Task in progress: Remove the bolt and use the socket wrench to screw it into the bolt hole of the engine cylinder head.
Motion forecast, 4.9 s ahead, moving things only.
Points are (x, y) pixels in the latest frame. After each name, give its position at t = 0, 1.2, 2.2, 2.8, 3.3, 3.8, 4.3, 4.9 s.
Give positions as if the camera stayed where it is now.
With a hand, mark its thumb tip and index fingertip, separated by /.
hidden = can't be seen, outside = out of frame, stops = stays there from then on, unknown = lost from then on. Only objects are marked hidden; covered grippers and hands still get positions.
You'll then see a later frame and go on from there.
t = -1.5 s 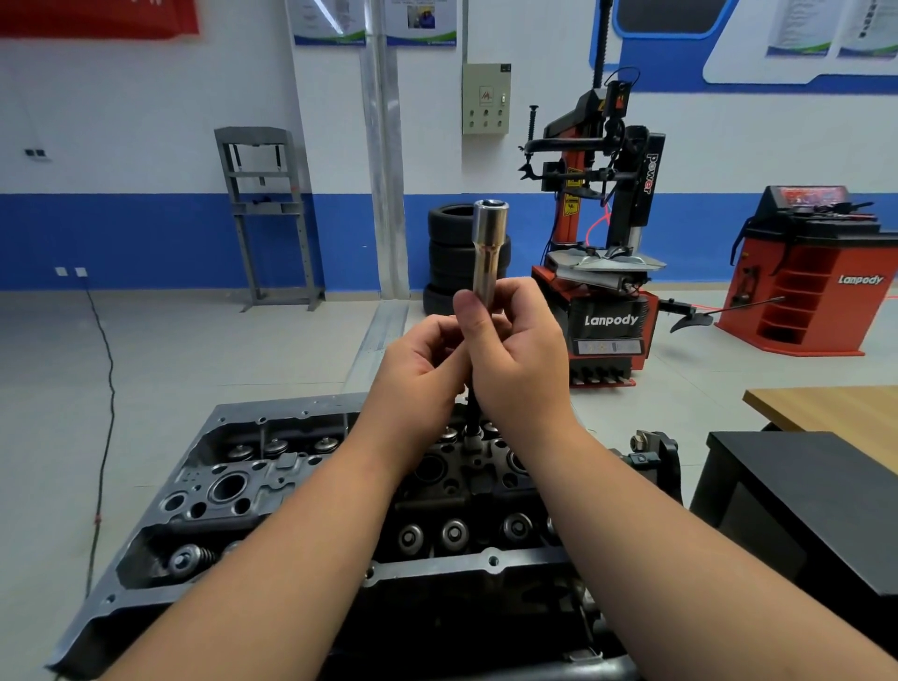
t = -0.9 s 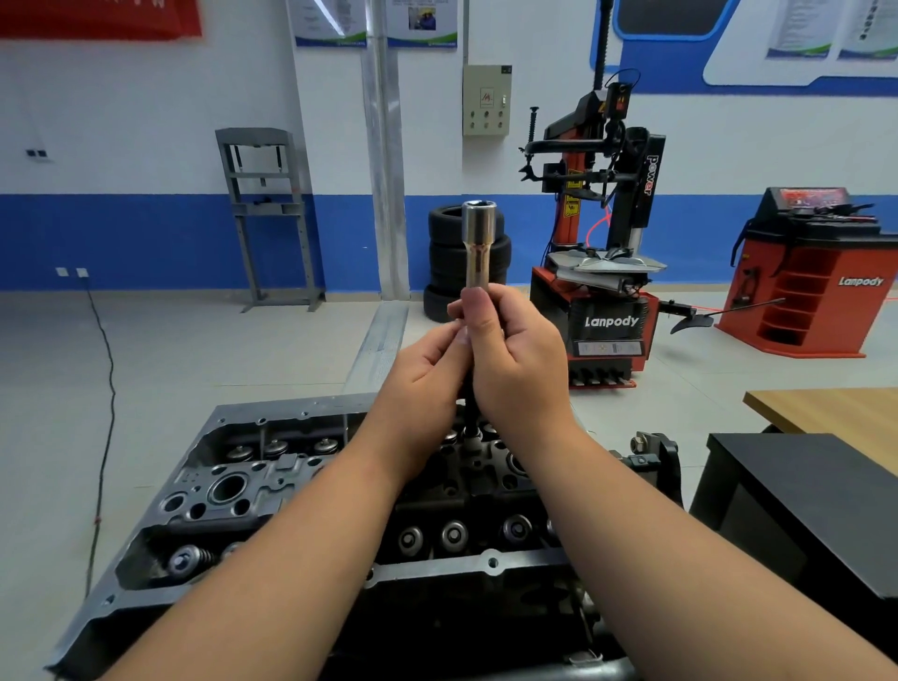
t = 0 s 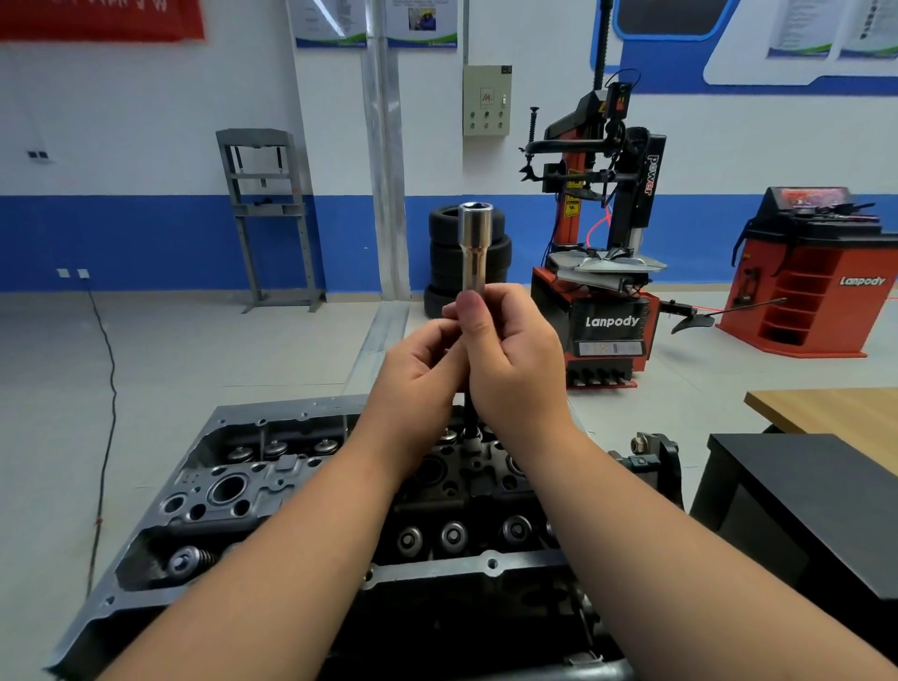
chrome socket wrench extension with black bit: (471, 307) (473, 307) (479, 307) (471, 306) (473, 305) (472, 305) (475, 314) (349, 276)
left hand: (476, 321)/(497, 332) (480, 328)/(498, 328) (481, 328)/(491, 330) (476, 324)/(499, 330) (471, 313)/(501, 326) (469, 315)/(507, 327) (493, 328)/(485, 335) (368, 238)/(373, 276)
right hand: (465, 292)/(454, 304) (458, 293)/(459, 295) (456, 293)/(466, 301) (460, 294)/(453, 306) (468, 289)/(453, 304) (473, 290)/(452, 305) (516, 274)/(471, 300) (453, 334)/(454, 360)

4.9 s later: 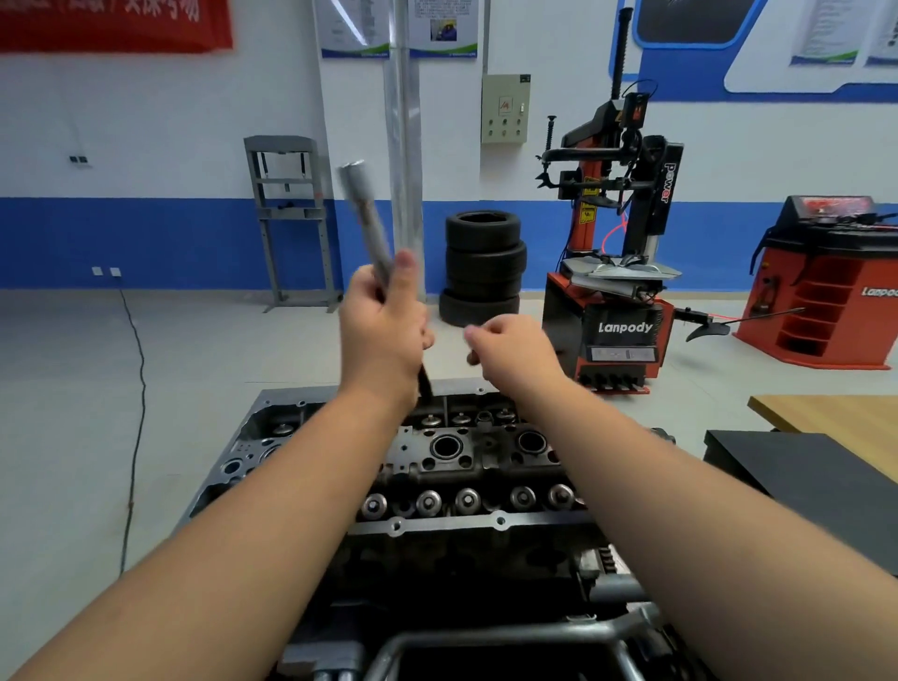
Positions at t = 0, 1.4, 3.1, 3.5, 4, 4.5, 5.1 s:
chrome socket wrench extension with black bit: (386, 278) hidden hidden (335, 334) (384, 330) (395, 336) (394, 335)
long dark cylinder head bolt: (473, 359) outside hidden hidden hidden hidden hidden
left hand: (403, 247)/(405, 279) (394, 413)/(403, 413) unknown
right hand: (470, 331)/(471, 354) outside unknown

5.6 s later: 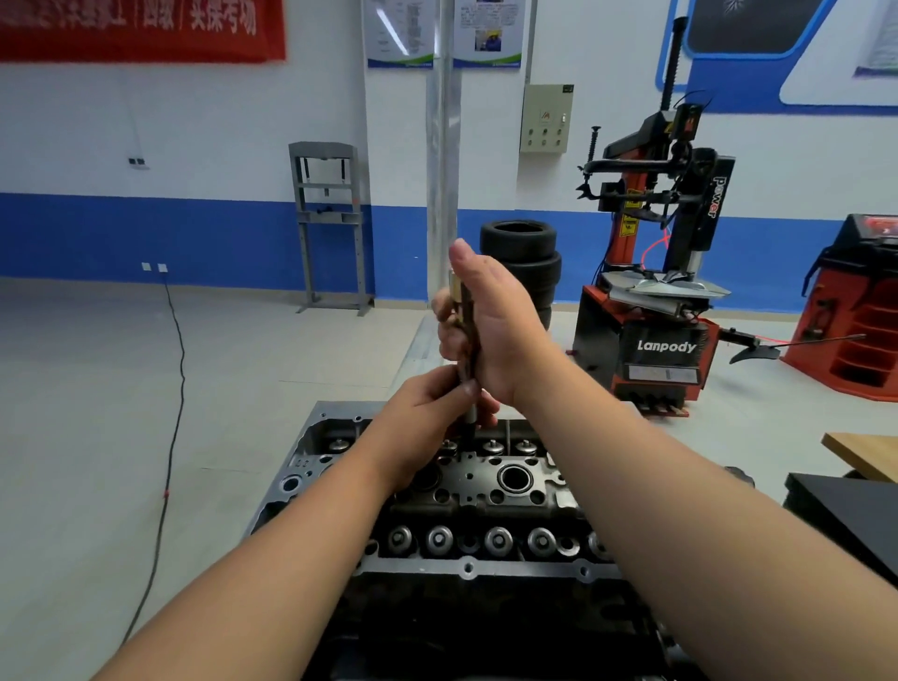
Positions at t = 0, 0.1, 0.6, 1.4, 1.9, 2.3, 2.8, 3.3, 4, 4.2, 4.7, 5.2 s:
left hand: (478, 381)/(490, 396) (483, 381)/(493, 391) (465, 368)/(483, 373) (465, 361)/(485, 374) (462, 353)/(487, 371) (479, 365)/(480, 371) (479, 370)/(480, 385) (480, 371)/(480, 374) (472, 363)/(479, 372) (465, 360)/(493, 377) (464, 361)/(491, 378) (466, 357)/(484, 377)
right hand: (442, 253)/(449, 287) (429, 287)/(451, 294) (448, 304)/(451, 320) (454, 321)/(457, 332) (445, 327)/(456, 338) (438, 330)/(454, 335) (445, 323)/(466, 331) (433, 332)/(448, 333) (437, 330)/(454, 337) (457, 323)/(448, 329) stops

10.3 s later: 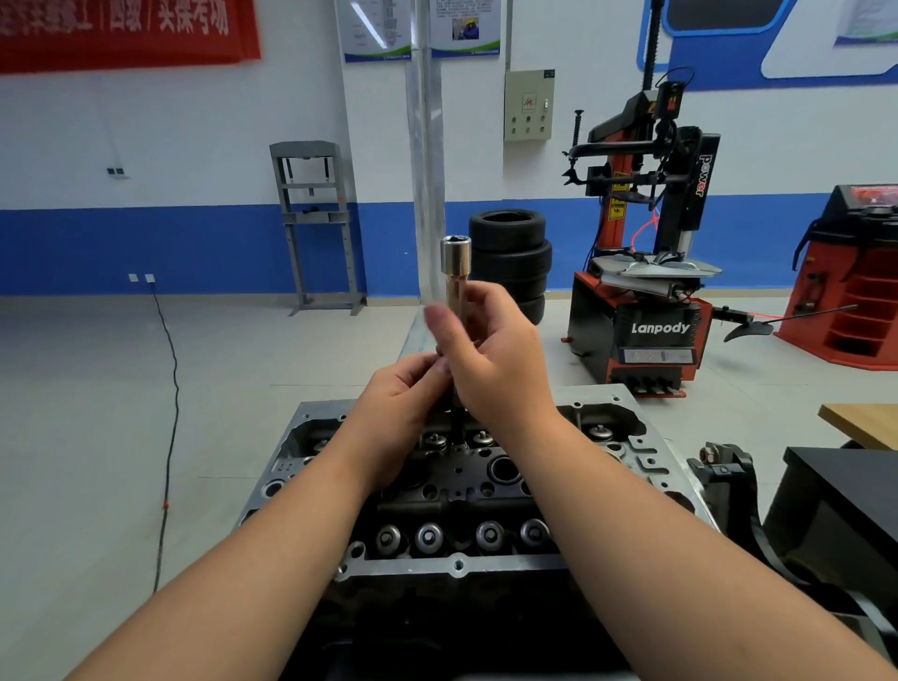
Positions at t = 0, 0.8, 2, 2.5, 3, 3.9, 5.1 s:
right hand: (430, 302)/(440, 301) (425, 308)/(441, 314) (424, 309)/(441, 320) (419, 308)/(442, 307) (425, 307)/(433, 308) (438, 299)/(429, 315) (436, 301)/(433, 300)

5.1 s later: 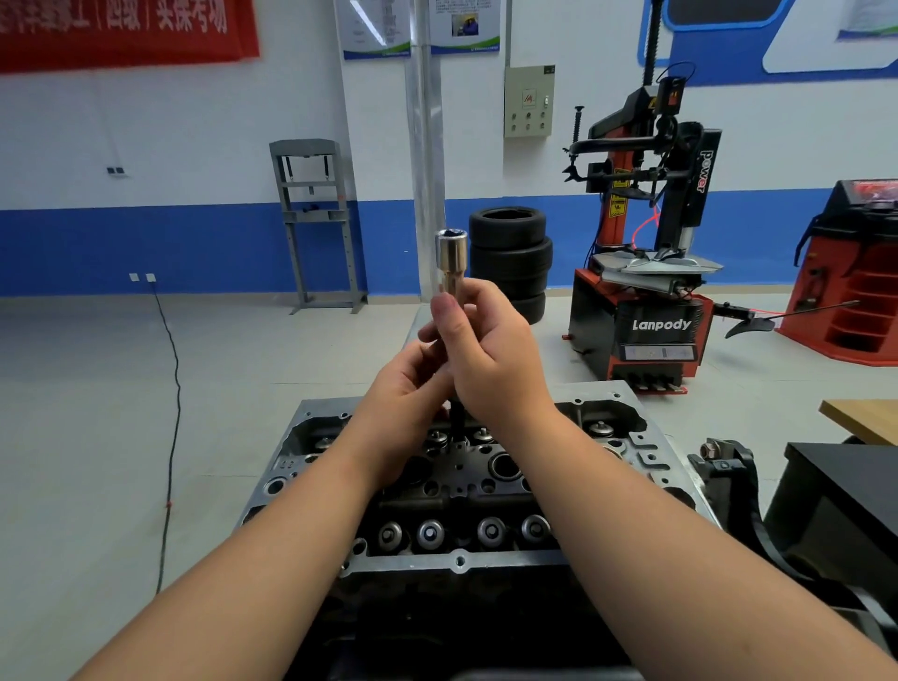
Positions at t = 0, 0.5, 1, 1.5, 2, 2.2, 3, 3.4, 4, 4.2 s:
chrome socket wrench extension with black bit: (455, 331) (454, 334) (435, 339) (445, 342) (443, 333) stops
left hand: (468, 352)/(474, 355) (452, 355)/(483, 367) (462, 354)/(477, 372) (473, 358)/(475, 352) (457, 363)/(461, 369) (447, 344)/(469, 363) (447, 351)/(473, 358) (442, 343)/(473, 357) (448, 349)/(473, 360) (462, 354)/(466, 358)
right hand: (436, 298)/(433, 298) (444, 200)/(432, 277) (387, 237)/(405, 270) (435, 215)/(414, 276) (417, 249)/(432, 275) (424, 276)/(435, 286) (442, 282)/(431, 299) (437, 294)/(434, 306) (437, 294)/(434, 306) (418, 301)/(439, 303)

